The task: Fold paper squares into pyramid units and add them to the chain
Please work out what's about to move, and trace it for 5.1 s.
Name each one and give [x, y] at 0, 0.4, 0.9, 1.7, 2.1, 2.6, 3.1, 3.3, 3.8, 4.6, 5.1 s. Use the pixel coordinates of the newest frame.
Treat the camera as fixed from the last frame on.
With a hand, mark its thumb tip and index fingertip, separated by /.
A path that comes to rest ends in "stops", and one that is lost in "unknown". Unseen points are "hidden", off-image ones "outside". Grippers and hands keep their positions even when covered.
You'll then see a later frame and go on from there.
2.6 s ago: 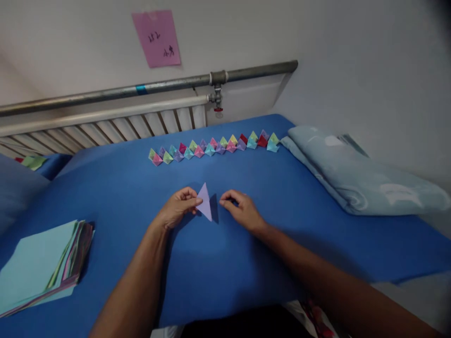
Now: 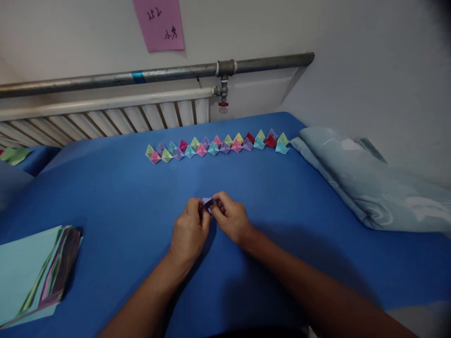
lavender folded paper: [208, 204] [207, 205] [208, 204] [214, 215] [213, 213] [215, 212] [210, 224] [211, 233] [213, 227] stops
left hand: [204, 207]/[203, 204] [199, 204]/[203, 201] [207, 206]/[202, 203] [212, 208]/[209, 217] [218, 215]/[214, 222] [222, 222]/[213, 225] [201, 220]/[197, 224] [207, 224]/[209, 227] [203, 231]/[212, 228] [206, 233]/[209, 228] [204, 229]/[208, 226]
right hand: [211, 204]/[210, 204] [215, 205]/[211, 201] [214, 202]/[212, 206] [210, 206]/[209, 209] [214, 203]/[212, 209] [217, 200]/[216, 208] [208, 210]/[210, 217] [207, 214]/[206, 221] [218, 219]/[214, 220] [219, 230]/[213, 229] [220, 228]/[214, 228]

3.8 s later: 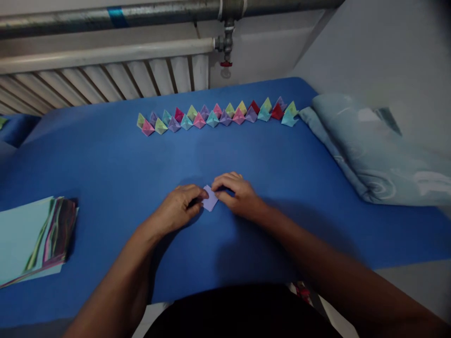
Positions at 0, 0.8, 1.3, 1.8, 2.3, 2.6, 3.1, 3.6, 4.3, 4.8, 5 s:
lavender folded paper: [210, 199] [208, 199] [208, 198] [209, 199] [208, 200] [207, 200] [210, 202] [207, 201] [214, 174] [209, 182] [208, 180]
left hand: [200, 203]/[209, 200] [203, 205]/[206, 200] [201, 201]/[205, 198] [202, 195]/[201, 198] [202, 193]/[198, 196] [199, 196]/[198, 195] [205, 191]/[210, 190] [202, 195]/[202, 193] [214, 176]/[205, 179] [209, 188]/[204, 185] [208, 186]/[201, 183]
right hand: [216, 191]/[211, 193] [216, 202]/[210, 201] [217, 201]/[211, 200] [216, 195]/[215, 196] [216, 197]/[213, 196] [213, 194]/[214, 196] [218, 192]/[217, 195] [218, 188]/[219, 187] [214, 179]/[214, 180] [212, 187]/[214, 191] [211, 185]/[210, 184]

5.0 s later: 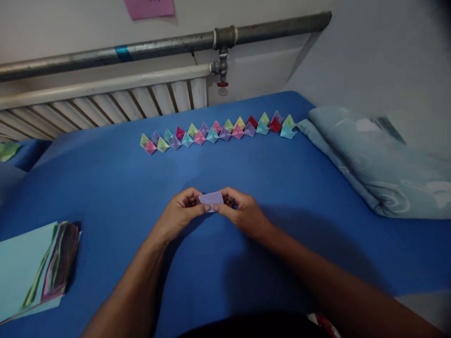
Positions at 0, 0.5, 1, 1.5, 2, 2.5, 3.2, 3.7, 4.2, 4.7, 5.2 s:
lavender folded paper: [211, 200] [212, 204] [213, 215] [213, 213] [213, 209] [214, 210] [213, 210] [212, 211] [215, 208] [215, 210] [220, 213]
left hand: [211, 207]/[203, 203] [206, 205]/[212, 205] [207, 220]/[213, 217] [207, 217]/[212, 215] [208, 212]/[206, 212] [208, 209]/[204, 212] [207, 213]/[214, 209] [196, 228]/[206, 215] [209, 222]/[215, 212] [210, 221]/[220, 215] [216, 213]/[218, 210]
right hand: [214, 205]/[213, 204] [217, 205]/[212, 204] [224, 222]/[216, 219] [224, 220]/[217, 218] [223, 211]/[223, 216] [224, 210]/[224, 215] [220, 210]/[215, 210] [224, 217]/[213, 207] [224, 218]/[213, 207] [223, 211]/[215, 207] [228, 200]/[221, 197]

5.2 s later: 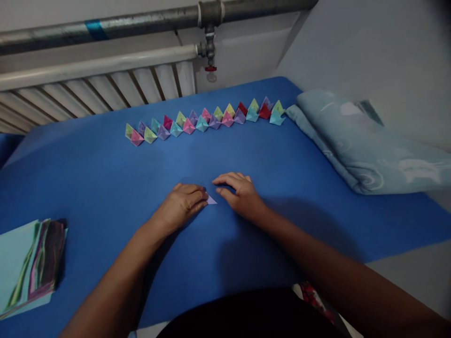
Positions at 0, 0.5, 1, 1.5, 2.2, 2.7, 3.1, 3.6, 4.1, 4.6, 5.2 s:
lavender folded paper: [211, 200] [208, 199] [204, 195] [203, 187] [205, 189] [199, 187] [205, 194] [209, 189] [209, 187] [207, 190] [207, 193]
left hand: [207, 201]/[209, 198] [204, 202]/[208, 198] [200, 196]/[205, 187] [201, 190]/[203, 184] [204, 190]/[203, 189] [203, 190]/[196, 185] [210, 199]/[201, 185] [206, 192]/[207, 195] [209, 194]/[207, 192] [208, 195]/[202, 198] [208, 199]/[196, 195]
right hand: [218, 187]/[212, 184] [217, 187]/[211, 184] [216, 185]/[211, 183] [206, 191]/[206, 187] [210, 188]/[204, 188] [209, 193]/[200, 194] [204, 188]/[207, 192] [210, 181]/[212, 185] [211, 180]/[212, 185] [209, 184]/[210, 189] [203, 190]/[207, 196]

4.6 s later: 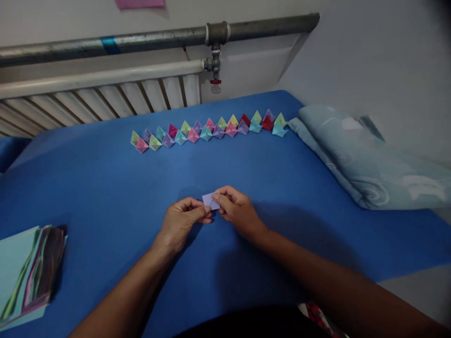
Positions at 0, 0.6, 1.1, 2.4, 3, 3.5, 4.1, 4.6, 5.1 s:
lavender folded paper: [211, 201] [212, 204] [213, 208] [212, 213] [208, 218] stops
left hand: [213, 206]/[206, 208] [213, 210]/[200, 205] [214, 212]/[209, 220] [213, 210]/[208, 218] [204, 218]/[201, 227] [207, 224]/[215, 224] [209, 225]/[211, 220] [206, 222]/[207, 222] [205, 219]/[203, 222]
right hand: [213, 194]/[214, 199] [207, 200]/[211, 207] [207, 205]/[208, 208] [209, 206]/[211, 210] [212, 214]/[207, 218] [220, 223]/[207, 220] [214, 221]/[209, 222] [213, 223]/[207, 220] [210, 215]/[211, 220]

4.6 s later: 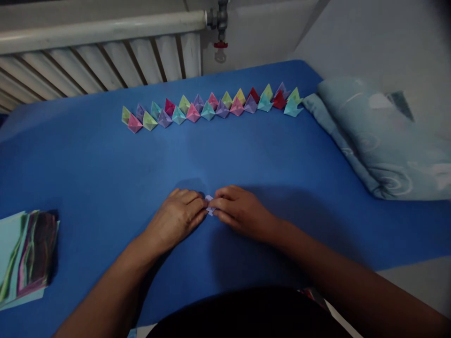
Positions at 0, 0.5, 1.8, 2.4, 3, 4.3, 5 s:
lavender folded paper: [209, 205] [210, 206] [211, 204] [210, 203] [210, 204] [212, 205] [204, 189]
left hand: [207, 209]/[208, 209] [206, 206]/[203, 209] [203, 198]/[201, 205] [203, 200]/[198, 203] [198, 220]/[210, 204] [205, 200]/[209, 198] [205, 191]/[200, 189]
right hand: [214, 210]/[208, 207] [211, 202]/[212, 207] [214, 198]/[214, 202] [213, 196]/[216, 199] [213, 195]/[216, 198] [218, 195]/[216, 196] [214, 177]/[215, 182]

